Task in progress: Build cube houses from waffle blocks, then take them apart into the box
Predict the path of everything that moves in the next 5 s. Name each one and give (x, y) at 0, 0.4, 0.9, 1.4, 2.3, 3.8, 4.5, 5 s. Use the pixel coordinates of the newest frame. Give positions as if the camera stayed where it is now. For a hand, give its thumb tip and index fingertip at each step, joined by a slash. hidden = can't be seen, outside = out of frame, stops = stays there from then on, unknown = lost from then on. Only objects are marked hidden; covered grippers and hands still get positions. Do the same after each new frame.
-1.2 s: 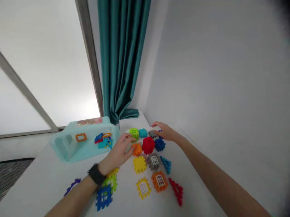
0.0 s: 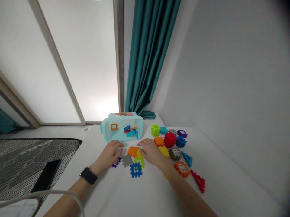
purple waffle block with white window: (116, 162) (116, 162) (113, 160) (115, 157) (123, 153) (127, 151) (127, 151) (129, 153)
left hand: (122, 150)/(123, 150) (118, 154)/(120, 153) (114, 167)/(117, 155) (112, 163)/(120, 154) (119, 161)/(123, 147) (123, 158)/(124, 147) (123, 158)/(124, 146) (124, 157)/(125, 158)
right hand: (141, 150)/(138, 148) (135, 157)/(132, 152) (132, 155)/(128, 150) (133, 158)/(129, 150) (129, 160)/(127, 150) (129, 154)/(131, 145) (131, 152)/(131, 145) (131, 155)/(129, 156)

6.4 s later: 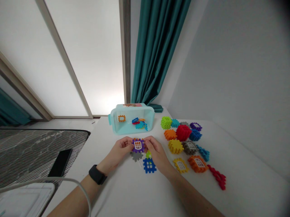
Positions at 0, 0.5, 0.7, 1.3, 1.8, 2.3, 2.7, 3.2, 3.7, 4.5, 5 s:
purple waffle block with white window: (138, 145) (140, 144) (139, 144) (137, 142) (138, 143) (138, 143) (140, 144) (140, 143) (141, 145) (146, 143) (187, 136)
left hand: (136, 145)/(134, 145) (135, 144)/(136, 142) (138, 149)/(137, 140) (136, 148)/(136, 138) (136, 149)/(136, 138) (137, 149)/(134, 139) (136, 143)/(134, 148) (137, 144)/(135, 151) (138, 148)/(137, 147) (147, 152)/(144, 143) (187, 144)/(184, 133)
right hand: (145, 140)/(144, 146) (144, 146)/(141, 145) (146, 146)/(142, 146) (145, 149)/(142, 143) (144, 150)/(141, 135) (143, 150)/(139, 141) (145, 144)/(142, 142) (145, 142)/(144, 138) (146, 144)/(144, 143) (150, 150)/(147, 143) (190, 143)/(187, 135)

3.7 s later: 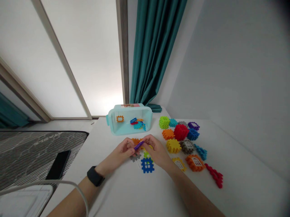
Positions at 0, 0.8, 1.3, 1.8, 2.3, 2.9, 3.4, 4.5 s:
purple waffle block with white window: (139, 145) (144, 143) (184, 135) (201, 125) (195, 124) stops
left hand: (135, 148)/(134, 148) (144, 152)/(142, 144) (184, 143)/(181, 133) (194, 129)/(193, 121) (181, 122)/(181, 115) (181, 124)/(181, 118) (184, 124)/(184, 121) (133, 147)/(136, 142)
right hand: (144, 144)/(142, 143) (148, 150)/(145, 143) (187, 142)/(184, 135) (204, 131)/(202, 125) (199, 128)/(196, 123) (199, 128)/(195, 123) (208, 132)/(202, 127) (151, 139)/(146, 137)

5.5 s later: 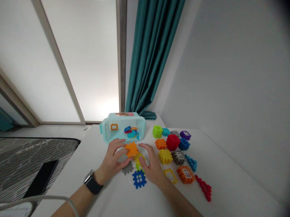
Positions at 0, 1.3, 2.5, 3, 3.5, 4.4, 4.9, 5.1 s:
solid orange waffle block: (131, 149) (134, 154) (135, 155) (137, 155) (135, 155) (134, 154) (136, 157) (136, 157)
left hand: (128, 157)/(128, 153) (131, 160)/(130, 149) (134, 162)/(133, 151) (130, 158)/(132, 149) (132, 161)/(132, 149) (133, 163)/(132, 151) (131, 154)/(130, 161) (131, 154)/(131, 161)
right hand: (141, 158)/(140, 145) (138, 162)/(138, 148) (138, 154)/(142, 155) (140, 153)/(143, 153) (139, 154)/(140, 153) (140, 159)/(136, 156) (140, 154)/(138, 159) (140, 154)/(138, 159)

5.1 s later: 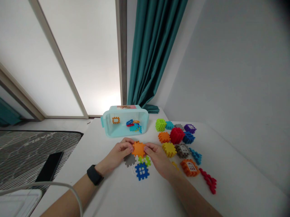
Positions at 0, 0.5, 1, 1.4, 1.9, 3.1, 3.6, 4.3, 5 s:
solid orange waffle block: (139, 149) (138, 148) (140, 143) (159, 135) (165, 134) stops
orange waffle block with white window: hidden hidden hidden hidden hidden hidden hidden (138, 145) (127, 144)
left hand: (134, 147)/(134, 154) (137, 155)/(136, 146) (137, 149)/(136, 140) (157, 141)/(155, 133) (164, 139)/(161, 132) (162, 142)/(160, 133) (159, 139)/(160, 134) (134, 155)/(138, 149) (126, 150)/(125, 145)
right hand: (143, 147)/(141, 151) (146, 151)/(142, 152) (161, 144)/(155, 139) (189, 141)/(183, 136) (201, 141)/(195, 137) (199, 141)/(194, 136) (192, 143)/(187, 137) (153, 157)/(146, 155) (137, 154)/(134, 148)

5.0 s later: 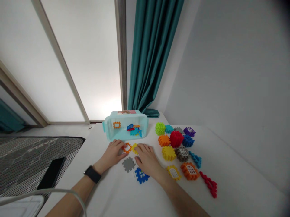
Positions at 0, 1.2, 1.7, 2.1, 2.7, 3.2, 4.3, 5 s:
orange waffle block with white window: (127, 148) (135, 152) (134, 151) (134, 149) (134, 149) (136, 151) (135, 153) (134, 152)
left hand: (127, 154)/(126, 150) (132, 155)/(130, 150) (130, 149)/(129, 148) (131, 155)/(130, 145) (129, 155)/(130, 145) (132, 158)/(133, 147) (133, 162)/(132, 148) (131, 159)/(130, 147)
right hand: (137, 158)/(134, 152) (140, 154)/(135, 151) (136, 151)/(135, 156) (137, 151)/(137, 157) (139, 150)/(136, 153) (138, 149)/(134, 151) (137, 151)/(137, 157) (138, 152)/(137, 154)

